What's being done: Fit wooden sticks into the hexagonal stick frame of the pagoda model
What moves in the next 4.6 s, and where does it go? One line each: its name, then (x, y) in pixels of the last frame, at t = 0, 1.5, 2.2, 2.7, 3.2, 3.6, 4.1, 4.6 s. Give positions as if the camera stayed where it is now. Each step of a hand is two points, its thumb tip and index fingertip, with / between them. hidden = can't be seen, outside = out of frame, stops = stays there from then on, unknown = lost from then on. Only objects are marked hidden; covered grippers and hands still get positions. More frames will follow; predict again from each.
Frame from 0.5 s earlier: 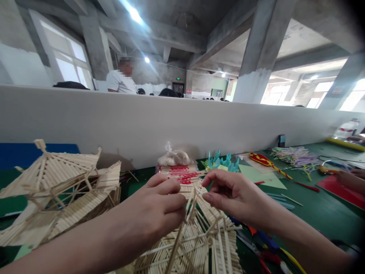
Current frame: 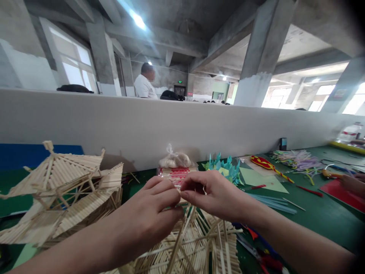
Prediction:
thin wooden stick: (179, 237) (139, 224) (138, 224) (137, 224) (135, 223) stops
left hand: (176, 208)/(177, 222) (160, 186)/(161, 195) (158, 186)/(163, 192) (157, 232)/(173, 234) (162, 228)/(177, 228) (143, 188)/(146, 195) (155, 187)/(160, 199) (155, 189)/(163, 199)
right hand: (184, 194)/(185, 199) (165, 202)/(167, 194) (162, 203)/(165, 195) (166, 204)/(165, 196) (165, 203)/(166, 194) stops

